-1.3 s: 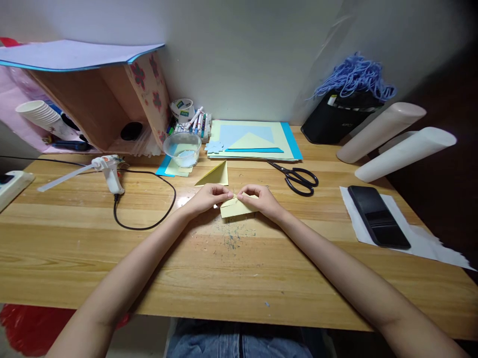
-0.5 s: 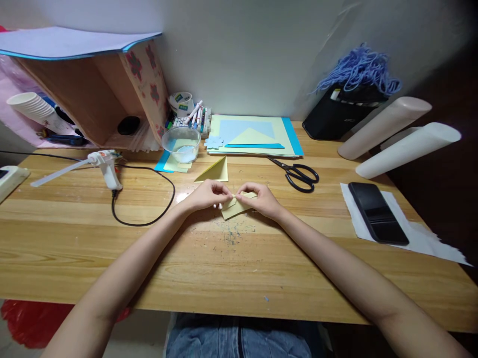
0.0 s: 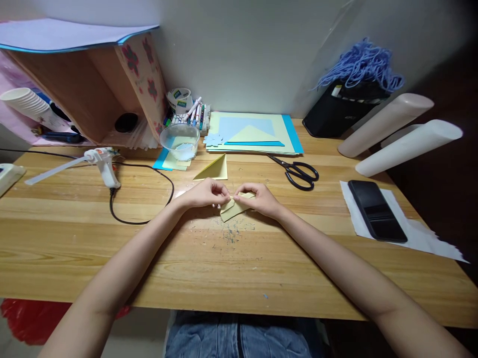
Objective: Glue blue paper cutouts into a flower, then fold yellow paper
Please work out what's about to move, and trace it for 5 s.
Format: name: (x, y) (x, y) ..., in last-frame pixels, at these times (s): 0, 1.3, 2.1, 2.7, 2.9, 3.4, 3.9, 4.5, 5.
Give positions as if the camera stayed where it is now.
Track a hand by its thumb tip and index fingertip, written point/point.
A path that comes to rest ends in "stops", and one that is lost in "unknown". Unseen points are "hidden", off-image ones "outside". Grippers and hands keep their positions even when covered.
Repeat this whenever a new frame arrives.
left hand: (229, 201)/(229, 203) (233, 196)/(231, 201) (231, 197)/(228, 199) (237, 192)/(229, 200) (237, 192)/(223, 201) (236, 196)/(233, 199) (238, 193)/(234, 198) (236, 188)/(234, 190) (234, 190)/(233, 192)

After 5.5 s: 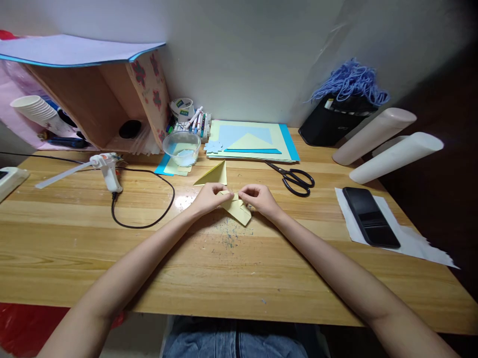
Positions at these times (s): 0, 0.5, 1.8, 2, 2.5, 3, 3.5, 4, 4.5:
small folded yellow paper: (237, 209) (233, 192) (231, 206) (229, 203) (233, 203) (233, 203) (228, 202) stops
left hand: (235, 195)/(232, 200) (228, 186)/(224, 191) (232, 190)/(230, 197) (230, 186)/(230, 195) (234, 187)/(235, 193) (236, 190)/(235, 196) (231, 186)/(233, 193) (235, 190)/(234, 195) (233, 192)/(230, 183)
right hand: (237, 195)/(238, 199) (243, 185)/(243, 187) (243, 196)/(232, 189) (242, 197)/(231, 188) (244, 194)/(234, 186) (243, 193)/(234, 186) (241, 196)/(228, 188) (240, 190)/(238, 192) (236, 195)/(238, 198)

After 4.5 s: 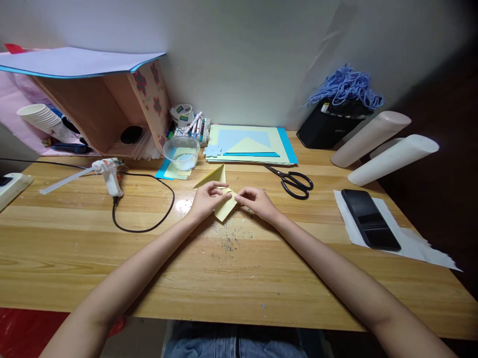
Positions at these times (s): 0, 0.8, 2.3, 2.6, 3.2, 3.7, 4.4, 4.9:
small folded yellow paper: (226, 206) (226, 191) (226, 194) (226, 194) (225, 193) (225, 192) (226, 190) (238, 213)
left hand: (232, 196)/(229, 187) (233, 198)/(226, 188) (236, 199)/(232, 196) (236, 199)/(232, 196) (235, 195)/(232, 194) (234, 195)/(232, 194) (232, 194)/(226, 188) (237, 199)/(233, 202)

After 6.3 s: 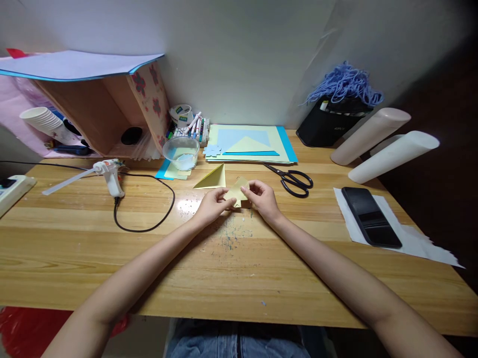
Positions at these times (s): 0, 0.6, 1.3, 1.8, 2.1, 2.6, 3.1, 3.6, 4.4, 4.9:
left hand: (238, 199)/(235, 194) (236, 194)/(235, 198) (233, 193)/(235, 194) (232, 190)/(232, 195) (233, 192)/(234, 197) (231, 191)/(228, 197) (232, 191)/(227, 201) (234, 194)/(227, 202) (235, 196)/(223, 203) (235, 196)/(227, 201)
right hand: (241, 188)/(245, 191) (245, 190)/(238, 183) (243, 194)/(233, 188) (243, 192)/(235, 184) (240, 193)/(241, 199) (237, 195)/(238, 201) (237, 196)/(240, 200) (238, 193)/(240, 198) (238, 193)/(241, 199) (239, 193)/(241, 202)

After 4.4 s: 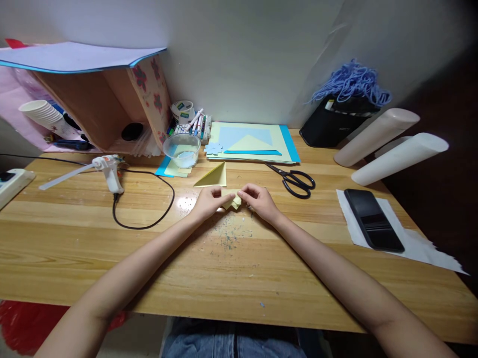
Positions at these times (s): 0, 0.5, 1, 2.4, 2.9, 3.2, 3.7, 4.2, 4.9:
small folded yellow paper: (233, 201) (232, 201) (231, 197) (234, 187) (236, 188) (233, 186) (236, 196) (233, 191) (231, 194)
left hand: (236, 195)/(223, 201) (236, 195)/(227, 200) (236, 195)/(225, 201) (239, 198)/(236, 200) (240, 197)/(234, 203) (237, 195)/(231, 201) (237, 205)/(235, 205) (232, 191)/(224, 188) (234, 194)/(228, 185)

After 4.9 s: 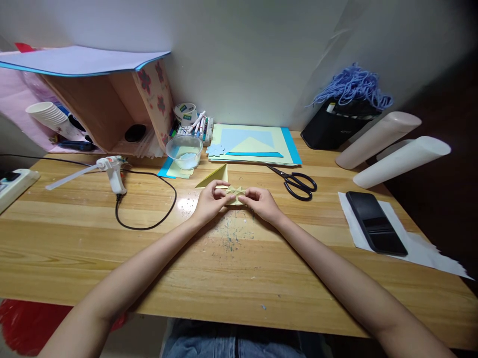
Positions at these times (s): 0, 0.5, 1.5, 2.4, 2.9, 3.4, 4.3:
small folded yellow paper: (233, 196) (236, 199) (248, 177) stops
yellow paper triangle: (217, 175) (217, 175) (216, 177) (233, 190) (229, 188) (234, 189) (233, 193)
left hand: (236, 196)/(230, 187) (238, 200)/(236, 188) (206, 178)/(204, 180) (220, 193)/(218, 192) (229, 193)/(230, 191) (223, 185)/(233, 186) (232, 194)/(228, 194)
right hand: (239, 198)/(243, 202) (239, 196)/(244, 205) (255, 183)/(254, 182) (243, 200)/(238, 190) (242, 197)/(240, 199) (245, 190)/(246, 196) (247, 188)/(248, 189)

